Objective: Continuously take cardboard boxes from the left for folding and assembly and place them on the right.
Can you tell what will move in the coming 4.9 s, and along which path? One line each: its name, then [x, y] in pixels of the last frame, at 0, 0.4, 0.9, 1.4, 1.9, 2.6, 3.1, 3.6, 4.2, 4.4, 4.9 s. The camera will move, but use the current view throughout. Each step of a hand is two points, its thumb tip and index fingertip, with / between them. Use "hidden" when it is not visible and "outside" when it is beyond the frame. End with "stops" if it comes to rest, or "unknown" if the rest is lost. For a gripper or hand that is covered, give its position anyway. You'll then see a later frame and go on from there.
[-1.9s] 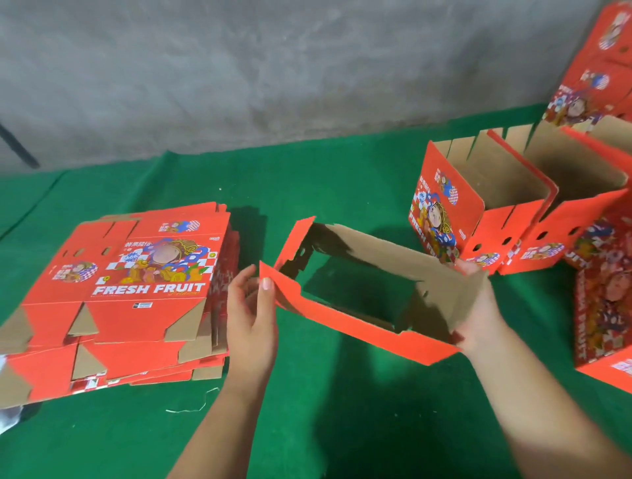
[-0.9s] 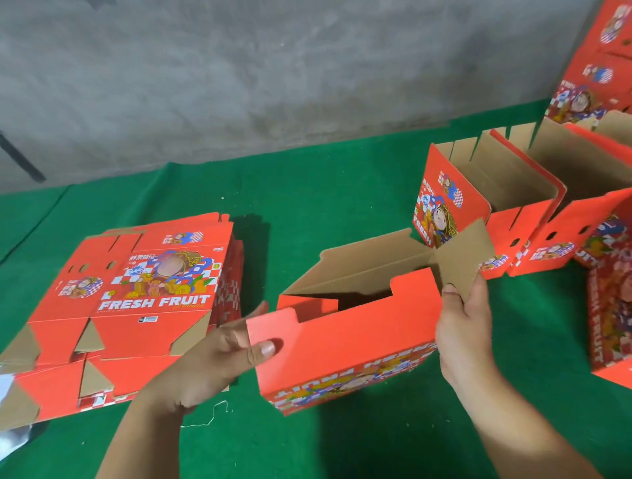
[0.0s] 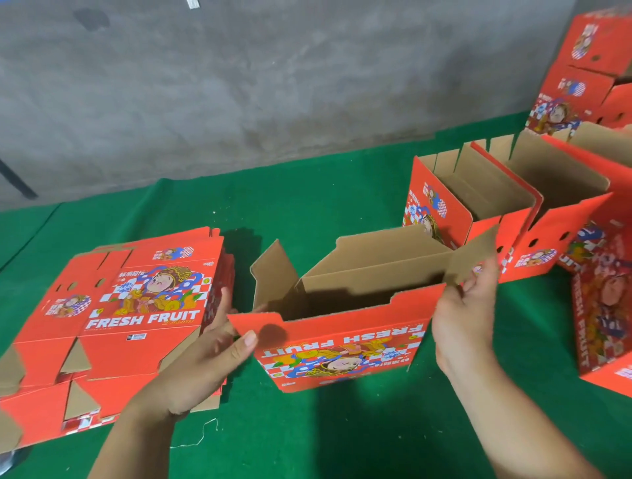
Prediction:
red fresh fruit cardboard box: [351, 311] [348, 314] [350, 312] [346, 316] [352, 318] [358, 327] [353, 327] [429, 310] [598, 372] [631, 358] outside
left hand: [253, 336]/[271, 346] [260, 297]/[274, 301] [272, 315]/[268, 277] [304, 297]/[305, 268] [295, 265]/[312, 266] [254, 264]/[273, 291] [300, 328]/[273, 299] [344, 322]/[339, 288] [367, 345]/[373, 324] [376, 347]/[384, 330] [375, 346]/[383, 330]
right hand: [450, 295]/[477, 242] [448, 292]/[457, 246] [351, 307]/[356, 266] [392, 295]/[415, 246] [420, 266]/[408, 266] [437, 246]/[419, 262] [422, 313]/[404, 299] [486, 369]/[530, 310] [586, 473]/outside [561, 449]/outside outside

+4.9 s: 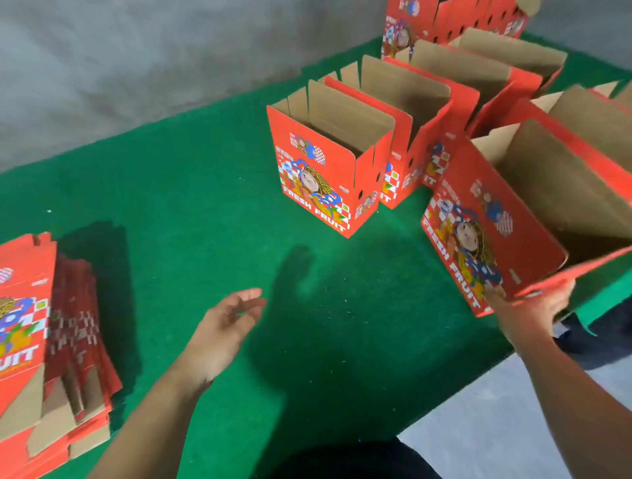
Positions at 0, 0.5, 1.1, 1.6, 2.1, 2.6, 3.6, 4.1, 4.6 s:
red fresh fruit cardboard box: [523, 217] [482, 199] [419, 230] stops
red fresh fruit cardboard box: [24, 331] [24, 331] [24, 331] outside [99, 325] [160, 334] [173, 362] [172, 333] [179, 307]
left hand: [257, 314]/[262, 296] [272, 323]/[276, 311] [96, 373]/[104, 346] [19, 428]/[18, 387] outside [0, 356]/[50, 350] [0, 345]/[107, 357] [54, 330]/[119, 338] [33, 341]/[70, 321]
right hand: [480, 295]/[560, 282] [435, 272]/[480, 268] [122, 358]/[128, 323] [35, 378]/[42, 379] [234, 319]/[223, 305] [299, 298]/[285, 297] [139, 308]/[161, 299] [155, 449]/[144, 347] [195, 323]/[186, 237]

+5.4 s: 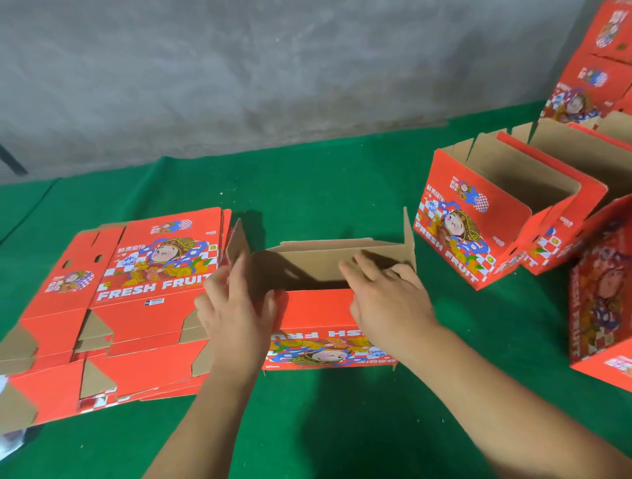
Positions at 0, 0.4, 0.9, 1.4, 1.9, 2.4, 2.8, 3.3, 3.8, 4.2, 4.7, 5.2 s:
red fresh fruit cardboard box: [326, 306] [329, 321] [322, 303] [314, 301] [326, 304] [330, 319] [369, 285] [427, 299] outside outside outside [530, 302]
left hand: [273, 289]/[242, 254] [277, 305]/[247, 268] [248, 311]/[241, 269] [278, 272]/[274, 256] [271, 257]/[273, 259] [255, 263]/[251, 267] [260, 301]/[249, 263] [317, 319]/[319, 290] [395, 364]/[398, 326] [392, 361]/[400, 335] [401, 361]/[409, 338] [365, 336]/[372, 325]
right hand: [355, 293]/[343, 265] [284, 306]/[306, 322] [290, 300]/[297, 225] [340, 283]/[331, 256] [386, 274]/[384, 271] [370, 257]/[374, 251] [421, 268]/[388, 293] [457, 331]/[457, 291] [616, 434]/outside outside outside [392, 338]/[409, 315]

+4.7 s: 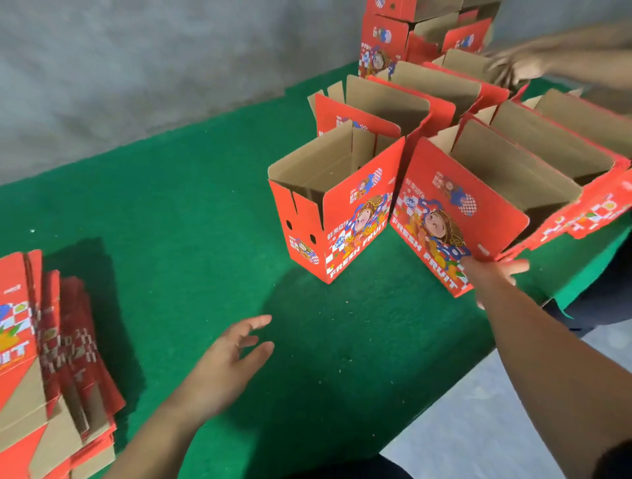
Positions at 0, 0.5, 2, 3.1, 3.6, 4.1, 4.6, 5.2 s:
red fresh fruit cardboard box: [479, 207] [402, 231] stops
red fresh fruit cardboard box: [18, 336] [18, 336] outside [71, 311] [135, 339] [55, 413] [87, 365] [56, 414]
left hand: [271, 345]/[273, 319] [234, 336]/[237, 321] [42, 403]/[42, 400] [17, 417]/outside [59, 398]/[90, 390] outside/[45, 369] [8, 414]/[25, 356] [78, 383]/[2, 352]
right hand: [461, 257]/[503, 263] [266, 323]/[279, 294] [142, 379]/[140, 365] [233, 273]/[222, 268] [275, 271]/[256, 269] [249, 281]/[243, 278] [256, 297]/[263, 301] [133, 370]/[129, 329]

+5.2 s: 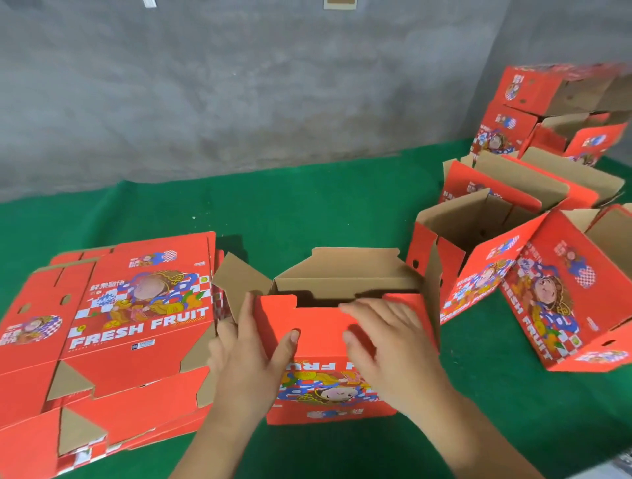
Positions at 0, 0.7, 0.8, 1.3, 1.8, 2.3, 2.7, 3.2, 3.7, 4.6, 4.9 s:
red fresh fruit cardboard box: [336, 336] [345, 330] [347, 335] [342, 343] [330, 333] [337, 346] [336, 351] [347, 326] [346, 352] [458, 181] [487, 148]
left hand: [292, 330]/[246, 292] [255, 321]/[268, 289] [260, 327]/[271, 287] [309, 307]/[308, 274] [316, 289]/[289, 247] [319, 321]/[284, 271] [312, 313]/[275, 269] [256, 289]/[247, 269] [303, 357]/[297, 341] [299, 328]/[288, 289] [309, 314]/[307, 286]
right hand: [349, 330]/[341, 301] [290, 366]/[291, 314] [292, 370]/[294, 315] [333, 328]/[338, 286] [384, 318]/[385, 326] [360, 312]/[401, 272] [356, 310]/[401, 279] [432, 281]/[398, 298] [404, 370]/[391, 372] [436, 251]/[530, 211] [441, 210]/[548, 168]

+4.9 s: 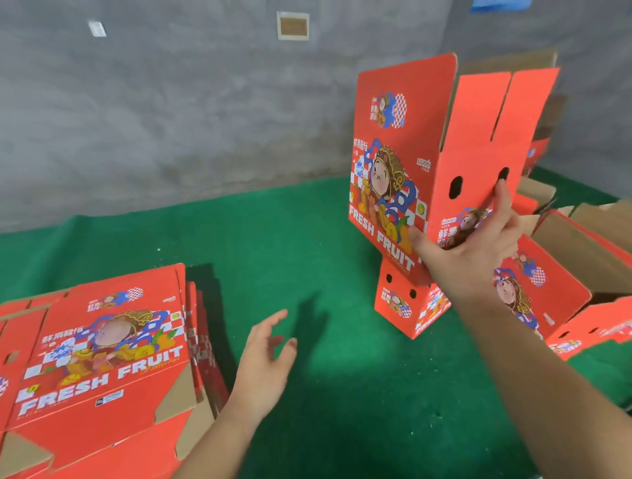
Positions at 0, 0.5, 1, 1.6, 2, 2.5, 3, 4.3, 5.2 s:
red fresh fruit cardboard box: [444, 173] [323, 257] [330, 223] stops
red fresh fruit cardboard box: [89, 360] [89, 360] [89, 360] [89, 360] [41, 384] [46, 402] [248, 346] [291, 322] [311, 336]
red fresh fruit cardboard box: hidden hidden hidden hidden hidden hidden [276, 431] [156, 344] [200, 317]
left hand: [292, 342]/[288, 313] [306, 294]/[291, 272] [312, 311]/[319, 319] [206, 346]/[194, 334] [207, 401]/[157, 367] [220, 388]/[214, 379] [242, 381]/[231, 357] [97, 379]/[82, 402] [255, 345]/[250, 333]
right hand: [409, 230]/[496, 187] [312, 327]/[381, 265] [317, 324]/[317, 283] [224, 369]/[205, 323] [217, 403]/[212, 353] [227, 356]/[221, 372] [354, 353]/[342, 340] [390, 357]/[380, 341] [385, 344]/[387, 330]

